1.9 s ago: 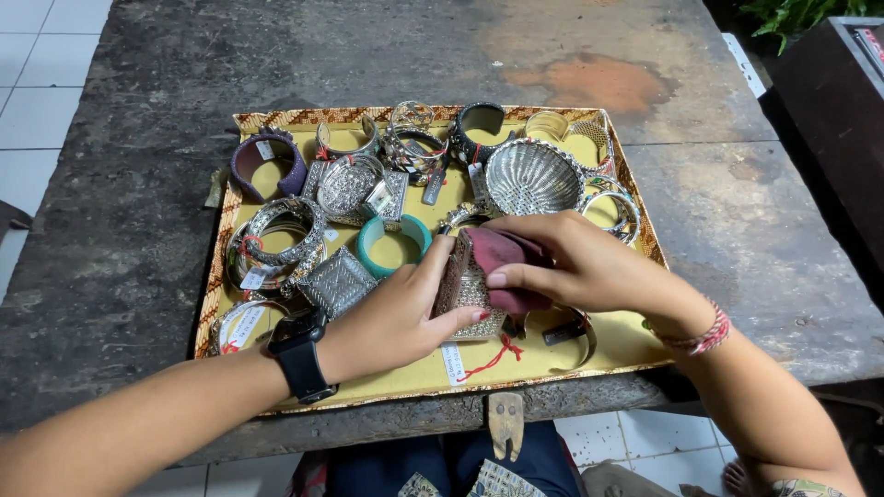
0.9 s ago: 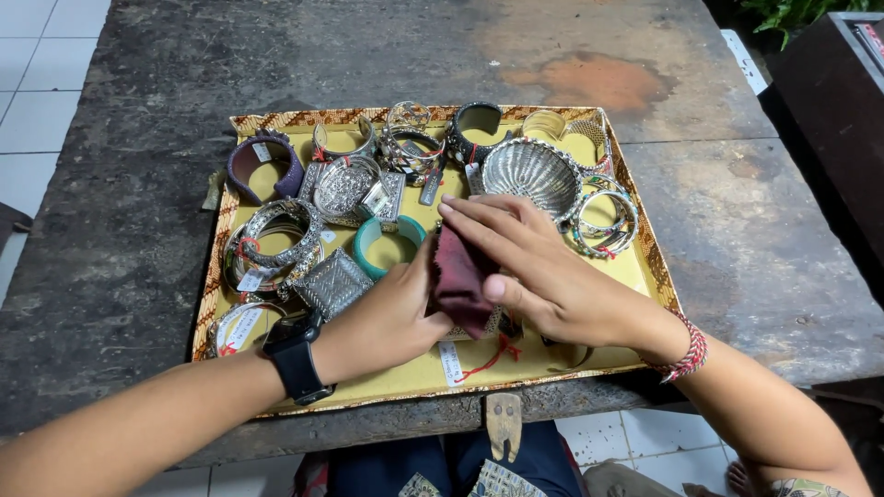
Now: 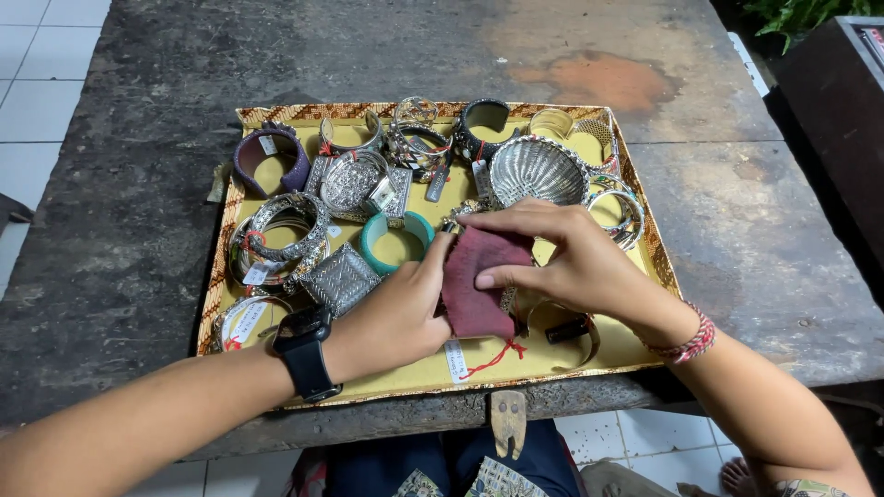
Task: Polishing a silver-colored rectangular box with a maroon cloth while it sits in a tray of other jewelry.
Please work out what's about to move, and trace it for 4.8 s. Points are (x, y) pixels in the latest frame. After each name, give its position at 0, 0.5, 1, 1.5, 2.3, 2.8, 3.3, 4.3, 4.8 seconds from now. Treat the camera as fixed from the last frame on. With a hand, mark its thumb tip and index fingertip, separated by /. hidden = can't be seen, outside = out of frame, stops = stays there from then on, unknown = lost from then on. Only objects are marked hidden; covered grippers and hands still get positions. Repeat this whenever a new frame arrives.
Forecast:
maroon polishing cloth: (481, 280) (493, 256) (477, 249) (483, 269) (491, 265) (496, 263) (494, 247) (496, 274) (498, 271)
left hand: (493, 323)/(471, 231) (471, 314)/(465, 256) (485, 312)/(469, 261) (477, 309)/(478, 252) (489, 313)/(467, 235) (489, 313)/(466, 243) (490, 312)/(462, 248) (492, 318)/(470, 264) (487, 319)/(465, 259)
right hand: (482, 289)/(462, 218) (510, 226)/(482, 205) (502, 264)/(466, 239) (486, 280)/(463, 224) (484, 280)/(468, 222) (475, 299)/(461, 220) (496, 293)/(464, 224) (499, 277)/(472, 228) (497, 274)/(476, 233)

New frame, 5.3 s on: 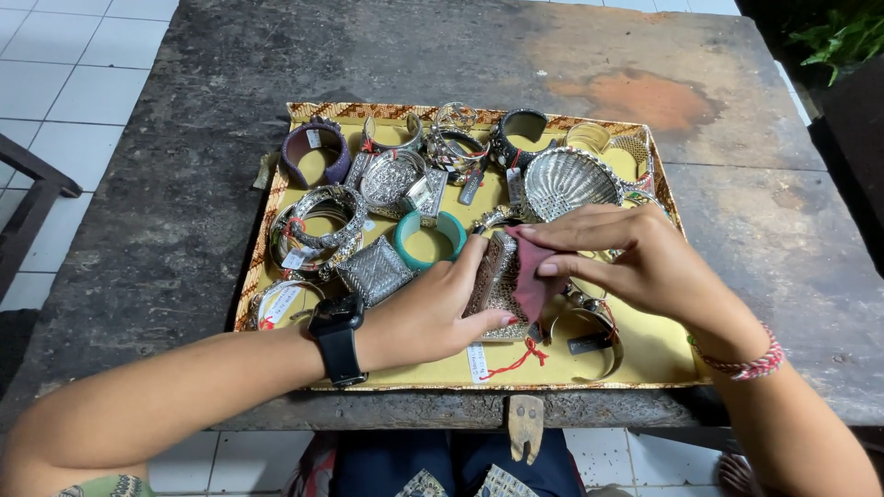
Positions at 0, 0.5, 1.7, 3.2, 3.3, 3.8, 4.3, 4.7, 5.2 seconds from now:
maroon polishing cloth: (535, 276) (525, 282) (528, 276) (510, 270) (520, 267) (508, 267) (513, 265) (506, 269) (506, 270)
left hand: (513, 319)/(494, 271) (498, 319)/(497, 259) (513, 326)/(499, 260) (504, 322)/(498, 265) (498, 320)/(499, 252) (502, 316)/(488, 245) (504, 316)/(485, 240) (504, 314)/(487, 234) (503, 312)/(492, 236)
right hand: (543, 277)/(521, 236) (540, 290)/(512, 229) (540, 287)/(522, 242) (520, 269)/(553, 259) (529, 263)/(536, 252) (516, 255)/(509, 237) (515, 270)/(508, 230) (512, 268)/(496, 229) (513, 266)/(495, 227)

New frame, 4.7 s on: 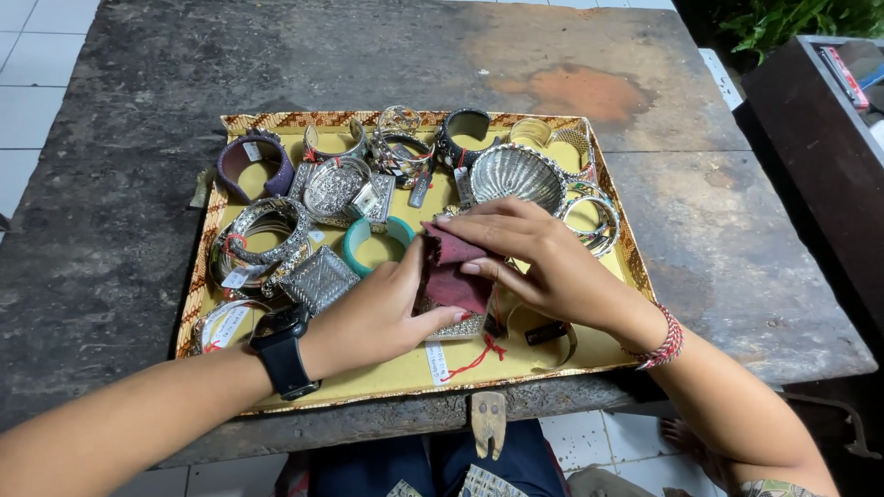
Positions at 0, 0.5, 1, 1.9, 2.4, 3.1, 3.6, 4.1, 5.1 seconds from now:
maroon polishing cloth: (457, 268) (458, 269) (454, 273) (459, 261) (461, 271) (460, 268) (461, 272) (466, 268) (477, 273)
left hand: (460, 313)/(440, 234) (459, 311)/(445, 236) (460, 309)/(443, 234) (467, 312)/(451, 248) (472, 316)/(460, 239) (466, 318)/(447, 280) (450, 317)/(458, 251) (461, 316)/(455, 268) (457, 316)/(445, 253)
right hand: (462, 267)/(443, 229) (464, 265)/(444, 227) (463, 265)/(442, 231) (468, 266)/(461, 232) (463, 281)/(448, 224) (465, 272)/(476, 247) (460, 283)/(473, 246) (458, 277)/(497, 249) (463, 280)/(443, 233)

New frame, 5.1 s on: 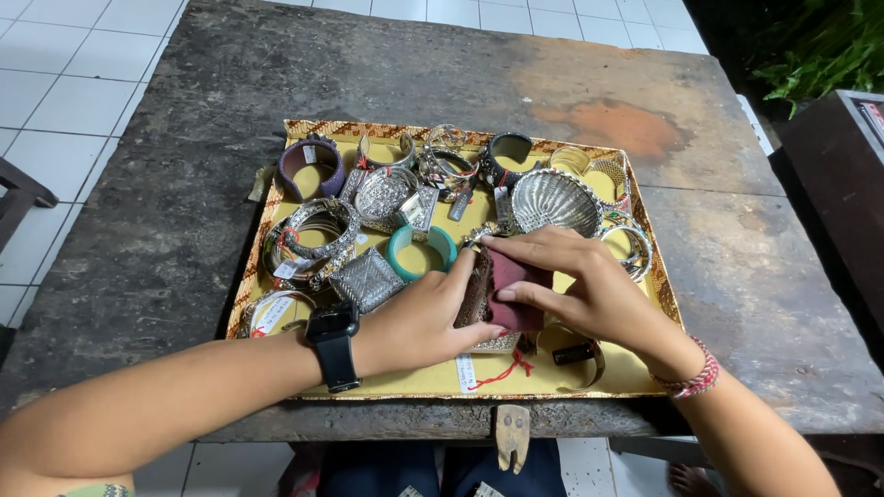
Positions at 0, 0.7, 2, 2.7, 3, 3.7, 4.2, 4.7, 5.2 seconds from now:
left hand: (488, 328)/(480, 267) (502, 331)/(487, 245) (503, 332)/(481, 249) (504, 338)/(490, 264) (500, 338)/(489, 261) (504, 337)/(489, 269) (503, 340)/(492, 268) (502, 337)/(491, 273) (501, 338)/(488, 280)
right hand: (501, 292)/(485, 246) (513, 268)/(485, 237) (512, 289)/(487, 241) (521, 301)/(488, 241) (494, 299)/(488, 246) (509, 285)/(501, 266) (502, 292)/(496, 262) (498, 299)/(493, 253) (496, 308)/(504, 258)

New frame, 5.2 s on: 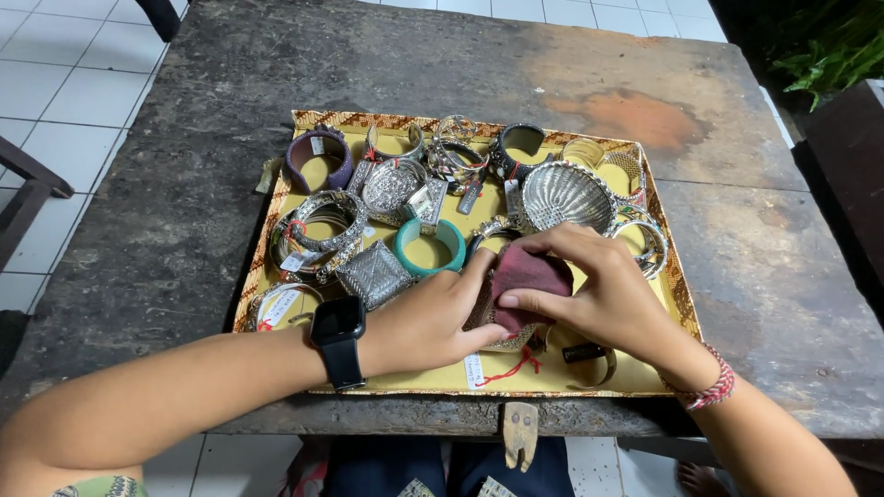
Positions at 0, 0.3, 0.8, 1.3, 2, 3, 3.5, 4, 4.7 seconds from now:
maroon polishing cloth: (528, 284) (540, 281) (537, 278) (536, 288) (532, 287) (527, 276) (523, 278) (528, 283) (567, 292)
left hand: (510, 334)/(497, 275) (512, 337)/(498, 274) (512, 337)/(498, 271) (505, 335)/(500, 267) (507, 336)/(496, 270) (510, 336)/(495, 267) (508, 337)/(496, 268) (511, 337)/(500, 260) (510, 353)/(513, 285)
right hand: (505, 304)/(514, 253) (529, 279)/(510, 250) (525, 282)/(513, 259) (509, 306)/(514, 255) (511, 304)/(512, 251) (507, 297)/(541, 276) (505, 296)/(526, 264) (507, 304)/(525, 268) (555, 302)/(575, 308)

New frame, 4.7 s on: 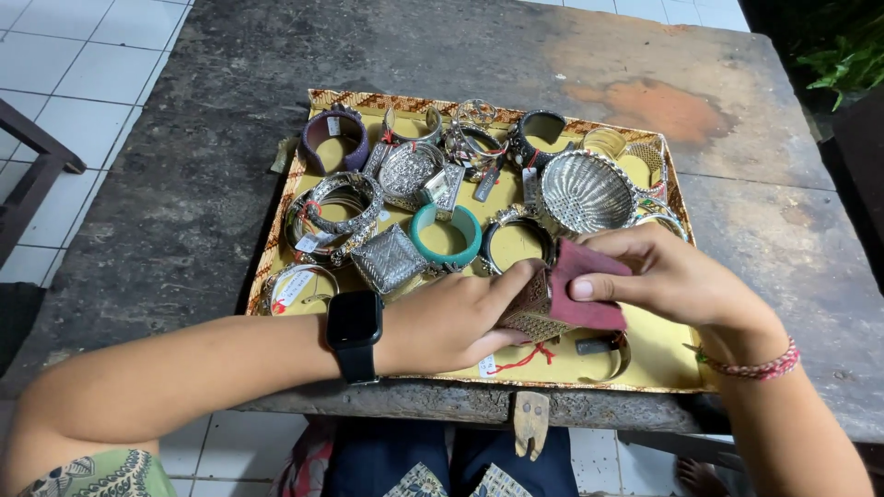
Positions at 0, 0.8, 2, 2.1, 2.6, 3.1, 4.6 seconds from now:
maroon polishing cloth: (586, 283) (575, 279) (552, 271) (577, 271) (580, 275) (581, 277) (572, 263)
left hand: (525, 342)/(530, 274) (526, 335)/(545, 240) (525, 326)/(528, 217) (527, 329)/(531, 221) (530, 334)/(535, 224) (531, 339)/(541, 230) (529, 332)/(529, 219)
right hand: (573, 293)/(593, 299) (555, 315)/(552, 286) (534, 288)/(543, 261) (556, 292)/(537, 248) (564, 288)/(540, 250) (563, 292)/(578, 298) (553, 276)/(550, 262)

